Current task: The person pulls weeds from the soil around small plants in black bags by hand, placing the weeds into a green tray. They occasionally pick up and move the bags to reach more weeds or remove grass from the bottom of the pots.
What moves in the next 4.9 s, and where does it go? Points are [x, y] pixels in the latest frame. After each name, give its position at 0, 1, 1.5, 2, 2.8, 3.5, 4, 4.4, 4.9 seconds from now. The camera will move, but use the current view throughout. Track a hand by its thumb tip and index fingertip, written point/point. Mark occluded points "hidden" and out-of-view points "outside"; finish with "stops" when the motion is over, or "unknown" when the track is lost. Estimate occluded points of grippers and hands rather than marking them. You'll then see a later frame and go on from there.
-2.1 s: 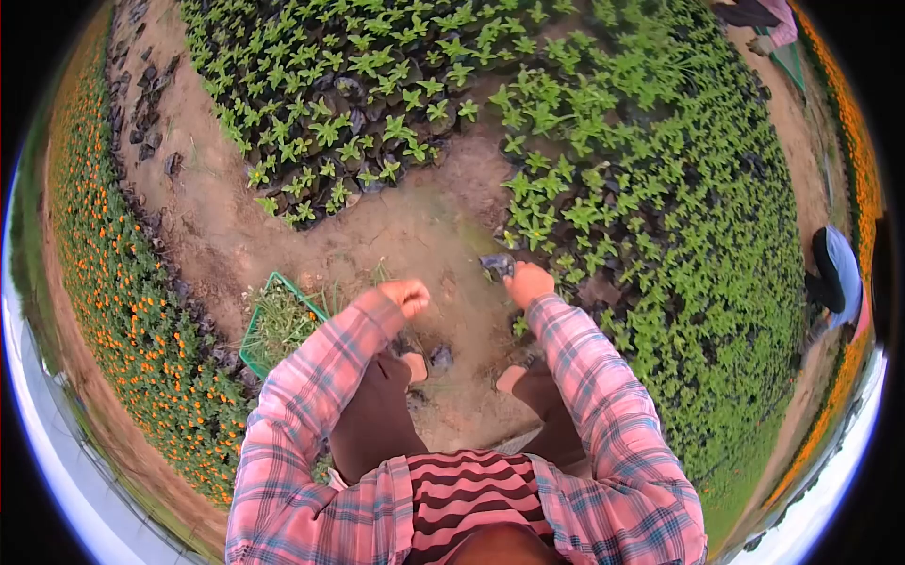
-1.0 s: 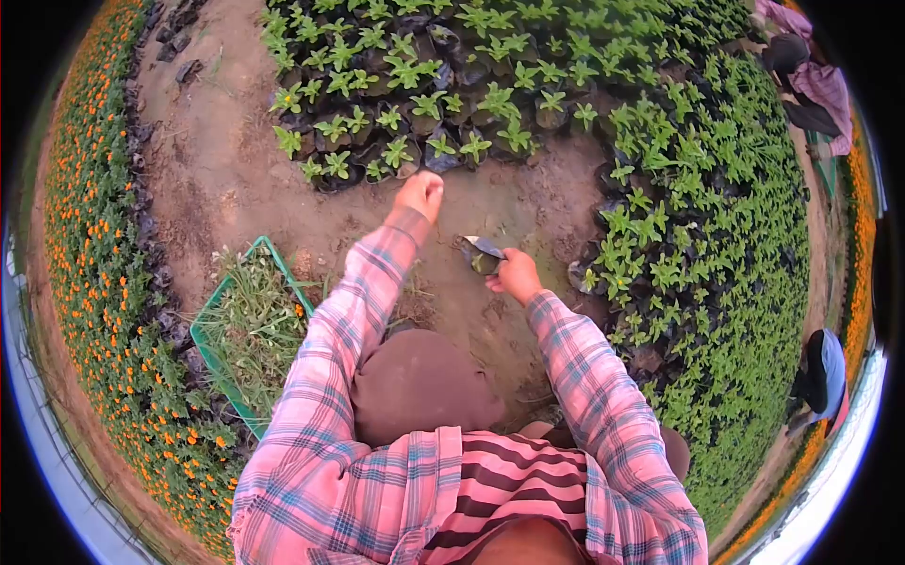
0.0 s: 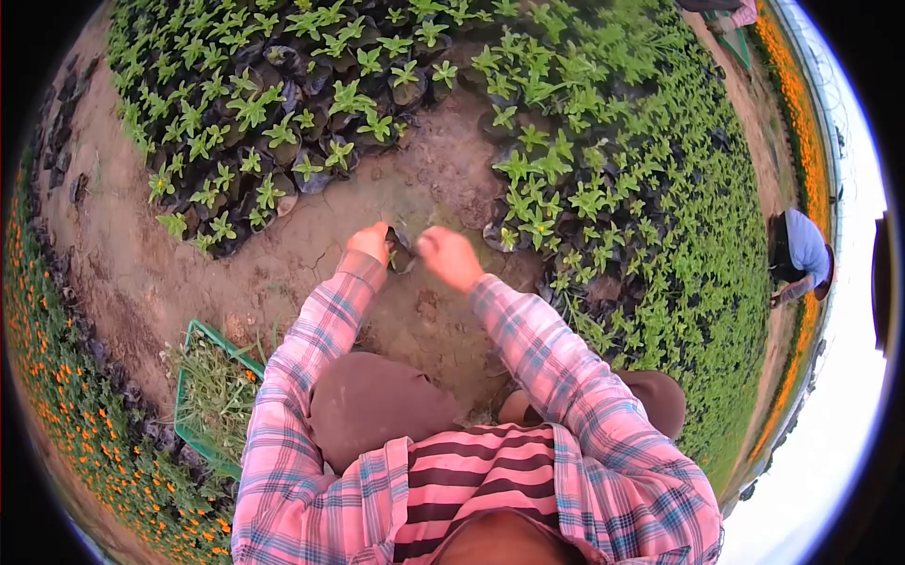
black bag of soil: [399, 250] [392, 248] [392, 248] [394, 253] [294, 227] stops
seedling in black bag: [539, 230] [401, 149] [236, 280] [232, 272] stops
tiny seedling in black bag: [502, 236] [391, 166] [258, 248] stops
pair of bagged seedlings: hidden hidden hidden hidden [520, 164] [472, 159] [346, 206] stops
pair of bagged seedlings: hidden hidden hidden hidden hidden hidden [509, 121] [503, 123] [407, 167]
left hand: [389, 244]/[380, 236] [312, 269]/[314, 269] [233, 296]/[238, 289] [244, 276]/[247, 277] [365, 252]/[356, 247] [394, 266]/[369, 238] stops
right hand: [424, 246]/[429, 246] [402, 194]/[407, 189] [261, 277]/[257, 274] [384, 237]/[391, 230] [456, 173]/[461, 169] [461, 181]/[466, 178] [423, 178]/[419, 163] [505, 149]/[504, 141] [416, 191]/[418, 182]

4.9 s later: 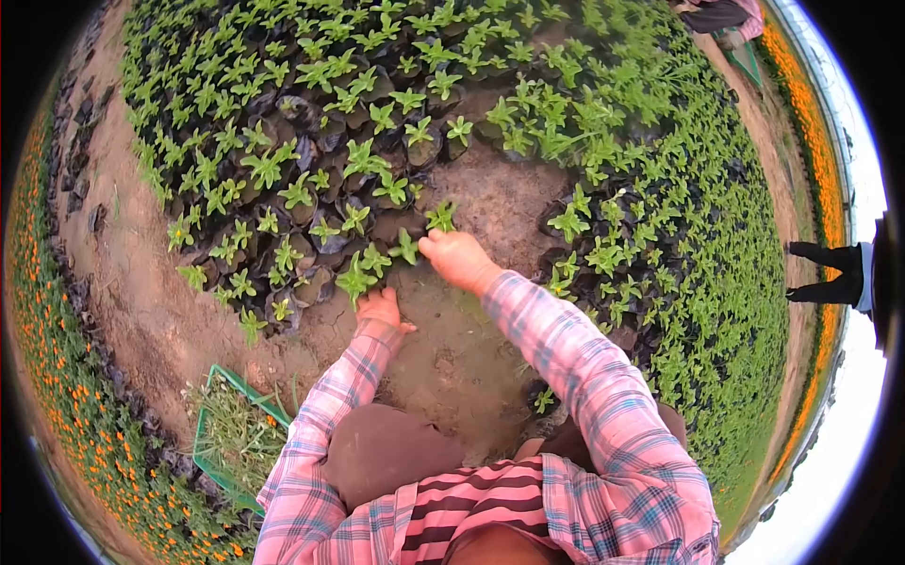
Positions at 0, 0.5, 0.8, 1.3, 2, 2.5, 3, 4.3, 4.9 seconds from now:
pair of bagged seedlings: [506, 130] [500, 123] [507, 137] [467, 180] stops
seedling in black bag: hidden hidden hidden [553, 140] [536, 170] [442, 318] [414, 301] [505, 101] [474, 100]
grass weed tuft: hidden hidden hidden hidden [554, 154] [450, 294] [590, 227] [320, 432] [320, 432]
left hand: [412, 328]/[385, 292] [411, 329]/[386, 294] [411, 329]/[387, 295] [412, 330]/[385, 296] [411, 330]/[383, 293] [435, 318]/[433, 294] [378, 291]/[406, 282] [459, 312]/[449, 292] [456, 323]/[446, 292]
right hand: [434, 255]/[435, 247] [493, 151]/[496, 136] [509, 160]/[515, 155] [500, 186]/[501, 179] [524, 181]/[526, 180] [451, 340]/[447, 335] [530, 241]/[523, 250] [510, 131]/[520, 131] [483, 118]/[489, 116]

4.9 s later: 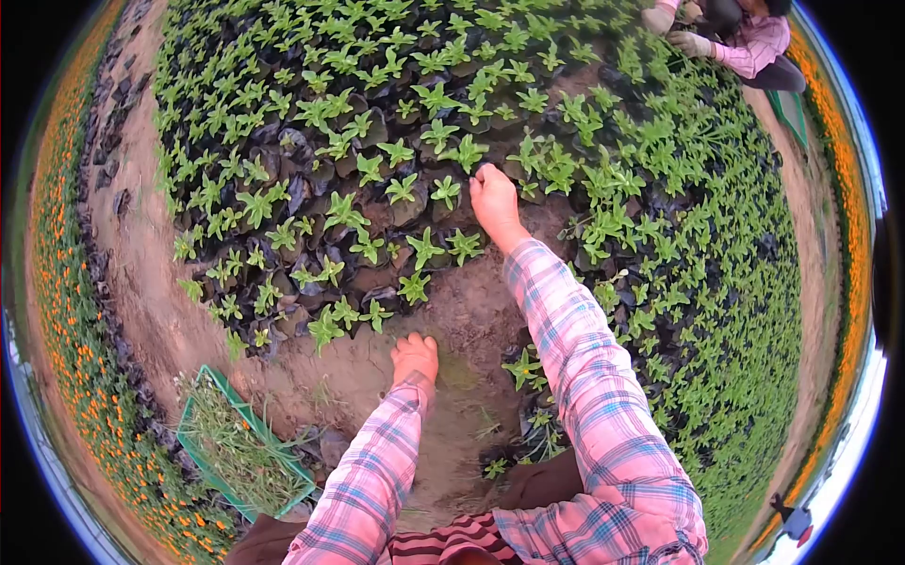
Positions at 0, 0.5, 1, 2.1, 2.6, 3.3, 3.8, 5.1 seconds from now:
seedling in black bag: [527, 160] [523, 161] [487, 204] [485, 197] stops
seedling in black bag: hidden hidden [557, 174] [555, 238] [523, 362] [501, 395] [515, 381] [534, 154]
weed with pale leaves: hidden hidden [536, 145] [548, 231] [502, 379] [452, 367] [349, 370] hidden
left hand: [427, 376]/[422, 345] [424, 350]/[424, 347] [424, 348]/[423, 346] [426, 371]/[420, 343] [495, 376]/[495, 371] [475, 372]/[467, 376] [345, 370]/[346, 365] [462, 347]/[435, 311]
right hand: [477, 177]/[484, 175] [506, 186]/[515, 178] [511, 217]/[510, 214] [559, 268]/[565, 265] [529, 382]/[531, 383] [514, 416]/[516, 415] [524, 404]/[529, 404] [543, 173]/[541, 170]

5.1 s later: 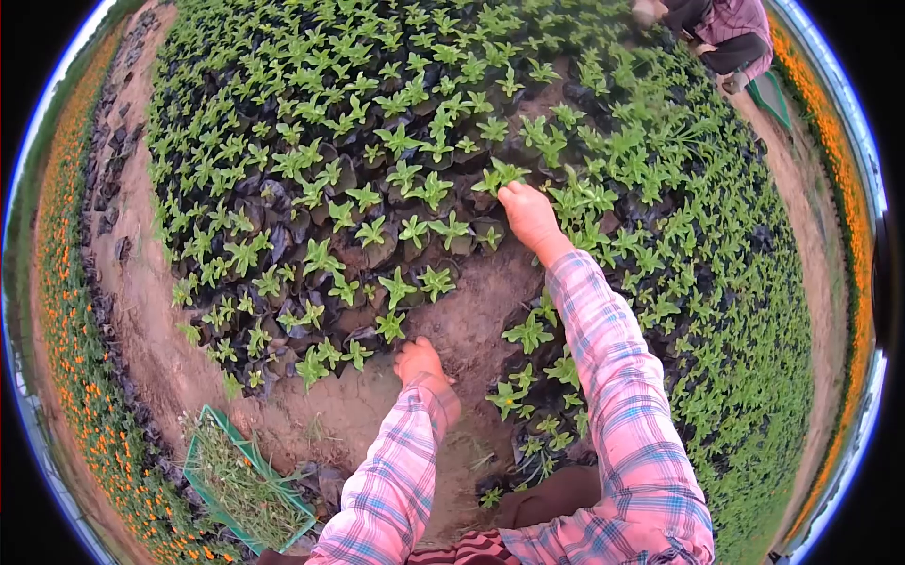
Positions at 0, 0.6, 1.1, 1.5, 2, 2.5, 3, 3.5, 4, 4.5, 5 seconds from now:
pair of bagged seedlings: [544, 140] [546, 133] [543, 161] [487, 291] [395, 383] [303, 406] [260, 409] [268, 408] stops
pair of bagged seedlings: hidden hidden hidden hidden hidden hidden hidden [532, 324] [532, 324] [502, 336] [324, 400]
left hand: [449, 381]/[420, 347] [449, 381]/[418, 347] [447, 380]/[416, 346] [446, 377]/[418, 344] [397, 402]/[382, 397] [325, 414]/[314, 418] [325, 411]/[324, 413] [324, 446]/[322, 443] [234, 502]/[231, 491] [306, 477]/[312, 469] [351, 458]/[363, 458]
right hand: [508, 201]/[506, 198] [534, 159]/[537, 156] [553, 194]/[562, 191] [507, 314]/[510, 310] [422, 400]/[422, 396] [327, 421]/[326, 417] [281, 427]/[281, 426] [358, 410]/[351, 404] [546, 332]/[550, 315] [517, 339]/[528, 336] [341, 406]/[351, 407]

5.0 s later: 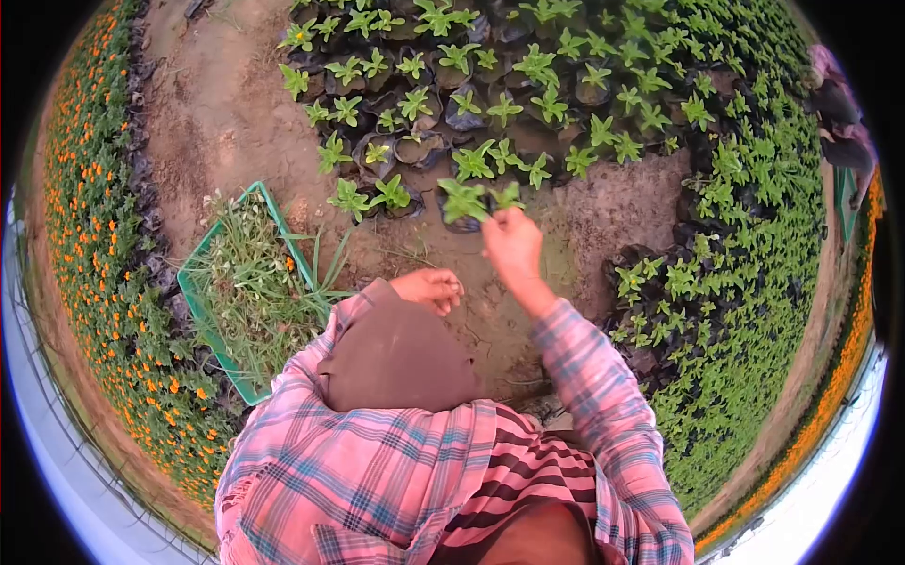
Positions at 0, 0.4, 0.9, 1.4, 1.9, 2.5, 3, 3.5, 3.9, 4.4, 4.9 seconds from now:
pair of bagged seedlings: [474, 205] [453, 211] [453, 211] [453, 211] [453, 211] [453, 211] [453, 211] hidden hidden hidden hidden
bagged seedlings with yellow flower: [632, 277] [632, 277] [640, 264] [580, 206] [538, 219] [538, 219] [538, 219] hidden hidden hidden hidden
seedling in black bag: hidden hidden hidden hidden [696, 240] [699, 219] [652, 207] [643, 202] [653, 214] hidden hidden
small leafy weed: hidden hidden hidden hidden hidden hidden hidden [635, 187] [649, 196] [645, 208] [742, 382]
left hand: [454, 286]/[460, 291] [467, 300]/[468, 304] [464, 304]/[467, 305] [463, 316]/[465, 317] [453, 312]/[456, 316] [450, 314]/[453, 318] [471, 289]/[473, 285] [592, 260]/[604, 240] [594, 241]/[620, 218] [603, 232]/[604, 227] [732, 367]/[724, 371]
right hand: [490, 219]/[495, 225] [562, 257]/[566, 257] [620, 260]/[634, 265] [585, 236]/[587, 231] [648, 224]/[656, 216] [674, 224]/[679, 225] [625, 217]/[628, 210] [619, 197]/[623, 200] [630, 208]/[635, 210] [637, 220]/[642, 219] [719, 414]/[715, 413]

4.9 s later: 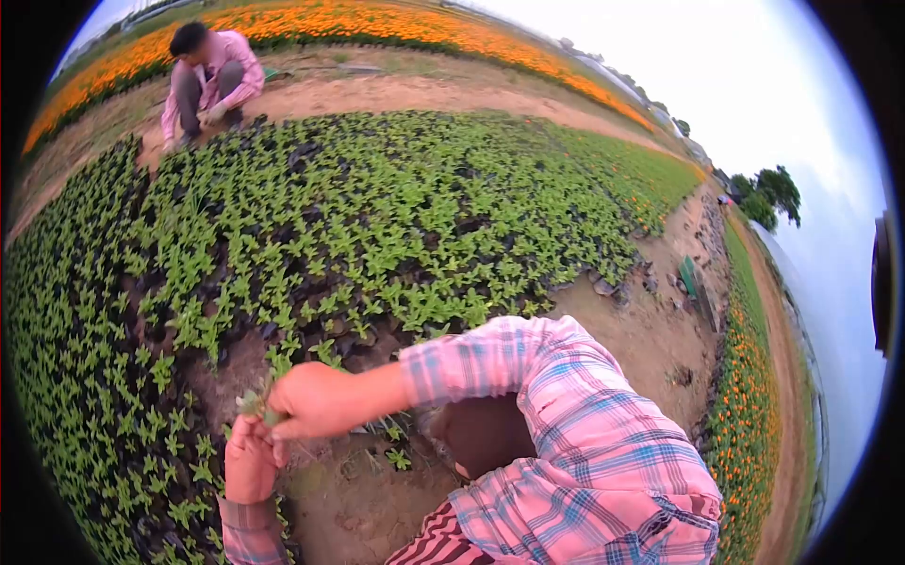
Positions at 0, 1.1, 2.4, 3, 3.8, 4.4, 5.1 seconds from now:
small leafy weed: [259, 404] [269, 391] [283, 414] [273, 417] [282, 417] [282, 409] [282, 417]
left hand: [252, 427]/[265, 419] [286, 400]/[277, 391] [300, 414]/[283, 394] [288, 405]/[281, 404] stops
right hand: [284, 435]/[297, 419] [318, 409]/[318, 395] [304, 402]/[313, 390] [298, 403]/[307, 392] [298, 400]/[302, 391] stops

